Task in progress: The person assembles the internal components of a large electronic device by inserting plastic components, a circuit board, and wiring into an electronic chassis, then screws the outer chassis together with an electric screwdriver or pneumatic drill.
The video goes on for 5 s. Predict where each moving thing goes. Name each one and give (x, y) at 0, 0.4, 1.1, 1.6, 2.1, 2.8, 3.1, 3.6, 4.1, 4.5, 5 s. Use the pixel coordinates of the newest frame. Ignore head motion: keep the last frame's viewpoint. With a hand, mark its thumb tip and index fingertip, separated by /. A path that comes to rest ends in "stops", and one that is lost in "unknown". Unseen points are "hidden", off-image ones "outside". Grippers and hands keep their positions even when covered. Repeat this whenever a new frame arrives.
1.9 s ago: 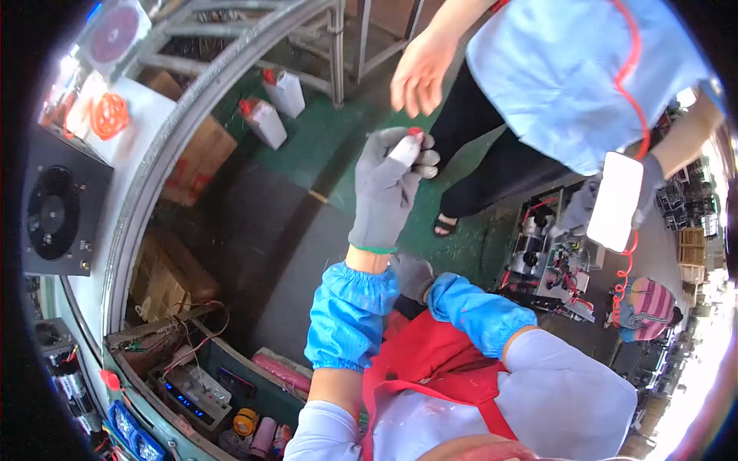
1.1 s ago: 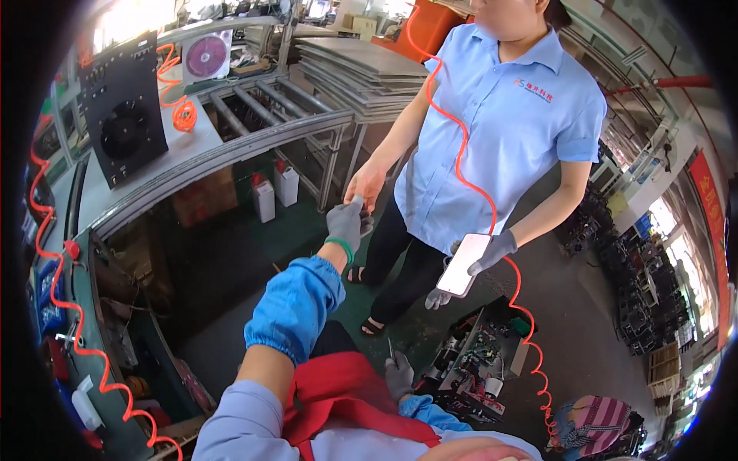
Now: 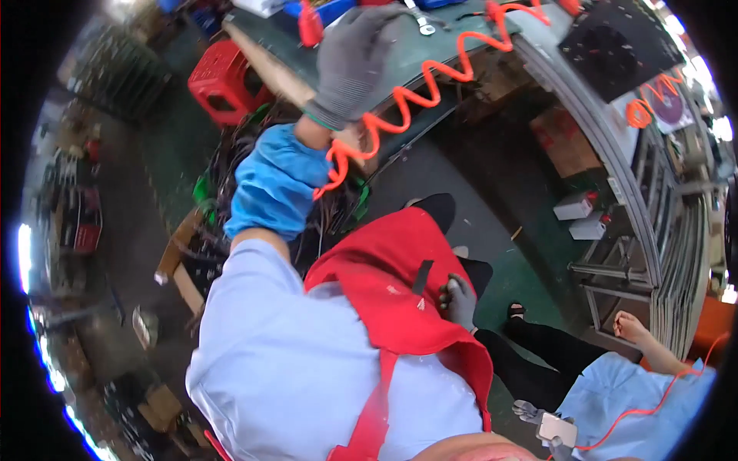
metal tweezers: hidden hidden (382, 194) (419, 217) (434, 221) (434, 218) (434, 215) (436, 219) (443, 225) (489, 146) (417, 31)
left hand: (395, 29)/(398, 13) (362, 56)/(361, 51) (392, 205)/(394, 212) (428, 223)/(424, 228) (442, 228)/(437, 232) (441, 224)/(438, 229) (441, 224)/(438, 228) (441, 227)/(438, 231) (443, 211)/(441, 204) (380, 25)/(374, 28) (327, 45)/(308, 43)
right hand: (452, 282)/(449, 276) (447, 261)/(443, 254) (390, 221)/(383, 208) (425, 245)/(423, 233) (438, 243)/(429, 238) (435, 235)/(427, 236) (434, 235)/(426, 236) (434, 237)/(427, 239) (445, 239)/(439, 232) (489, 157)/(483, 153) (410, 33)/(408, 32)

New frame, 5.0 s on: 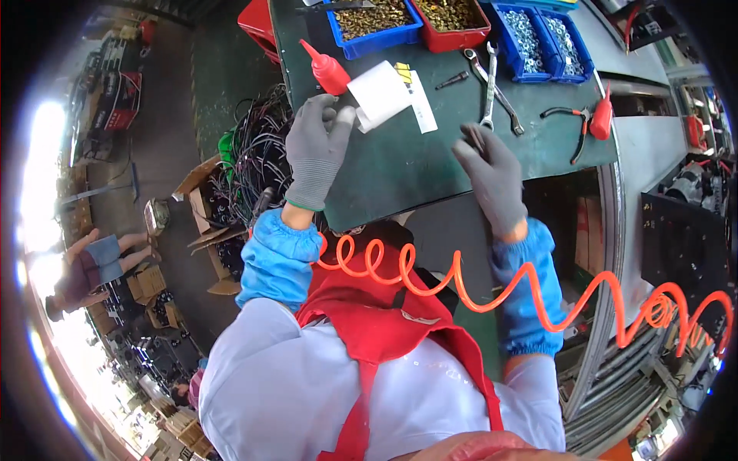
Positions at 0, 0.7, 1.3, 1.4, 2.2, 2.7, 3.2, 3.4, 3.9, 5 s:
metal tweezers: (475, 138) (426, 110) (453, 68) (453, 67) hidden hidden (677, 357) (683, 350) (699, 329) (702, 327)
white roll of labels: (379, 93) (385, 95) (408, 70) (409, 71) (404, 86) (408, 79) stops
printed rectangular sticker: hidden hidden (406, 86) (404, 90) (480, 68) (634, 285) (684, 345) (687, 339) (708, 316) (712, 312)
left hand: (349, 115)/(330, 100) (373, 80)/(372, 58) (401, 71)/(411, 55) (397, 74)/(406, 55) (383, 51)/(386, 47) (618, 434)/(636, 409) (686, 333)/(684, 315) (689, 321)/(685, 312) (708, 299)/(708, 291) (712, 293)/(709, 285)
right hand: (460, 144)/(467, 128) (404, 130)/(415, 101) (423, 84)/(424, 63) (425, 79)/(426, 59) (515, 85)/(518, 78) (631, 294)/(632, 291) (678, 345)/(680, 340) (683, 340)/(685, 334) (703, 315)/(706, 322) (707, 313)/(708, 322)

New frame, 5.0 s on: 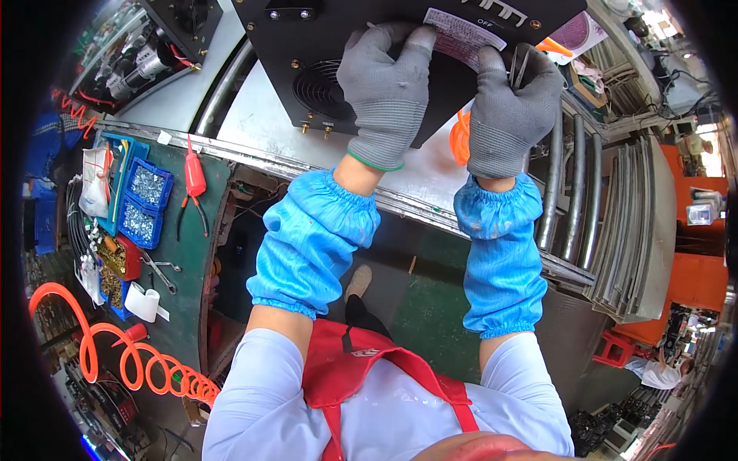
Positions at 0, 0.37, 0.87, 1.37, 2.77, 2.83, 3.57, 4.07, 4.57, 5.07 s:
metal tweezers: (518, 69) (500, 116) (474, 176) hidden hidden hidden hidden hidden hidden hidden
black power cable with pink terminals: hidden hidden hidden hidden hidden hidden hidden (283, 414) (253, 392) (341, 331)
left hand: (428, 31)/(418, 37) (404, 47)/(392, 42) (462, 144)/(474, 139) (185, 266)/(193, 262) (210, 352)/(214, 351) (203, 356)/(206, 355) outside (272, 433)/(276, 429) (277, 409)/(284, 388) (359, 308)/(368, 298)
right hand: (485, 48)/(521, 47) (542, 93)/(549, 89) (525, 169)/(502, 139) (324, 292)/(325, 286) (215, 311)/(221, 314) (216, 311)/(222, 314) (260, 373)/(270, 371) (302, 352)/(294, 351) (306, 413)/(310, 410) (352, 338)/(351, 317)

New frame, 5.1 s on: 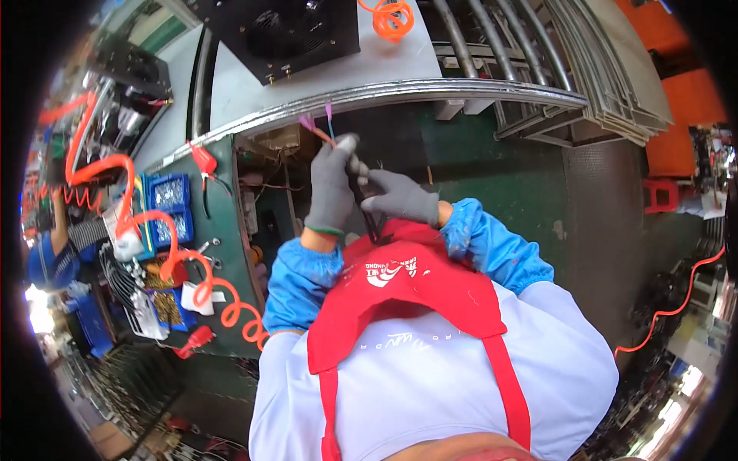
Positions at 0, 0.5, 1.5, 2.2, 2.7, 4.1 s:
black power cable with pink terminals: (354, 184) (366, 167) (403, 234) (391, 306) (342, 237) (239, 92)
pneumatic screwdriver with white taped body: hidden hidden (387, 224) (364, 289) (299, 211) (310, 63)
left hand: (350, 140)/(359, 140) (365, 145)/(367, 148) (406, 217)/(417, 214) (395, 289)/(406, 282) (339, 213)/(354, 209) (268, 75)/(283, 85)
right hand: (368, 191)/(362, 179) (268, 126)/(262, 122) (417, 222)/(397, 222) (374, 280)/(376, 275) (320, 208)/(316, 213) (308, 88)/(308, 70)

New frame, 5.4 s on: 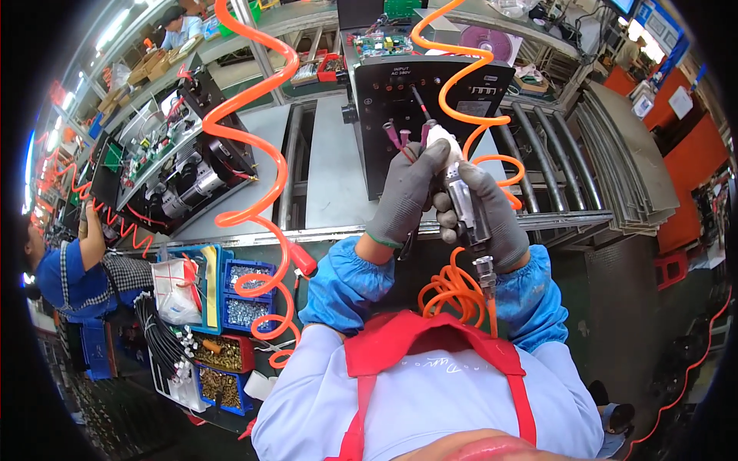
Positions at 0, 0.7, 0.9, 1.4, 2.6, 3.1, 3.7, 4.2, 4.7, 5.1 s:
black power cable with pink terminals: (412, 159) (383, 186) (395, 195) (412, 207) (363, 161) (389, 217) (416, 198) (407, 219) (398, 219) (398, 216)
pneumatic screwdriver with white taped body: (452, 173) (448, 223) (451, 196) (441, 178) (432, 221) (445, 233) (456, 217) (434, 181) (423, 176) (430, 176)
left hand: (439, 145)/(444, 166) (363, 122)/(375, 121) (376, 128)/(390, 139) (415, 151)/(424, 172) (372, 118)/(382, 132) (397, 149)/(406, 164) (423, 186)/(438, 192) (410, 150)/(422, 163) (403, 144)/(417, 158) (407, 142)/(421, 160)
right hand: (468, 163)/(442, 179) (456, 247)/(440, 206) (449, 225)/(442, 184) (432, 200)/(436, 159) (417, 243)/(413, 218) (427, 245)/(436, 215) (446, 244)/(443, 201) (423, 202)/(425, 163) (410, 197)/(420, 162) (443, 167)/(419, 184)

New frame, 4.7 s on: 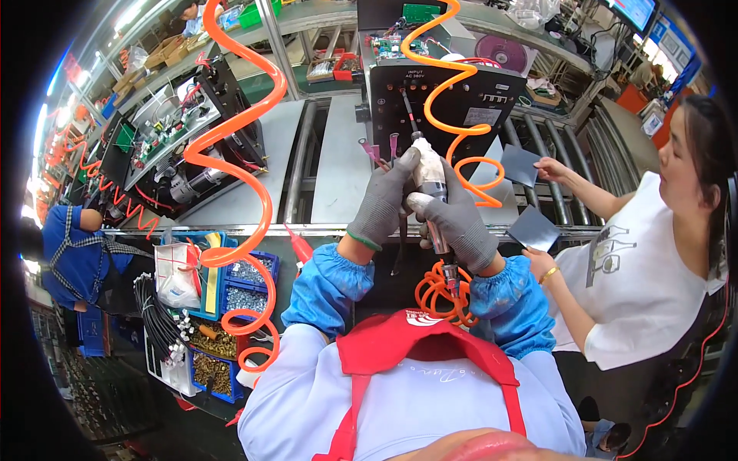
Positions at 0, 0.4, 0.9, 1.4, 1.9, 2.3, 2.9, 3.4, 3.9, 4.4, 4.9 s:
black power cable with pink terminals: (402, 219) (402, 214) (383, 210) (407, 212) (429, 199) (435, 187) (429, 175) stops
pneumatic screwdriver with white taped body: (430, 179) (436, 179) (445, 206) (456, 225) (466, 193) (460, 180) (458, 176) (457, 177) (457, 172) (456, 208) (443, 259)
left hand: (413, 147)/(425, 161) (417, 144)/(429, 163) (395, 146)/(405, 152) (416, 146)/(426, 155) (432, 121)/(433, 134) (429, 119)/(432, 128) (446, 256)/(451, 254) (457, 245)/(455, 240) (463, 242)/(457, 231) (381, 182)/(394, 176) (372, 155)/(393, 166)
right hand: (416, 198)/(428, 165) (450, 171)/(425, 186) (443, 234)/(442, 190) (453, 258)/(453, 207) (463, 212)/(461, 177) (465, 190)/(454, 168) (470, 179)/(451, 189) (470, 175)/(449, 187) (462, 169)/(446, 172) (457, 243)/(450, 196) (442, 291)/(441, 240)

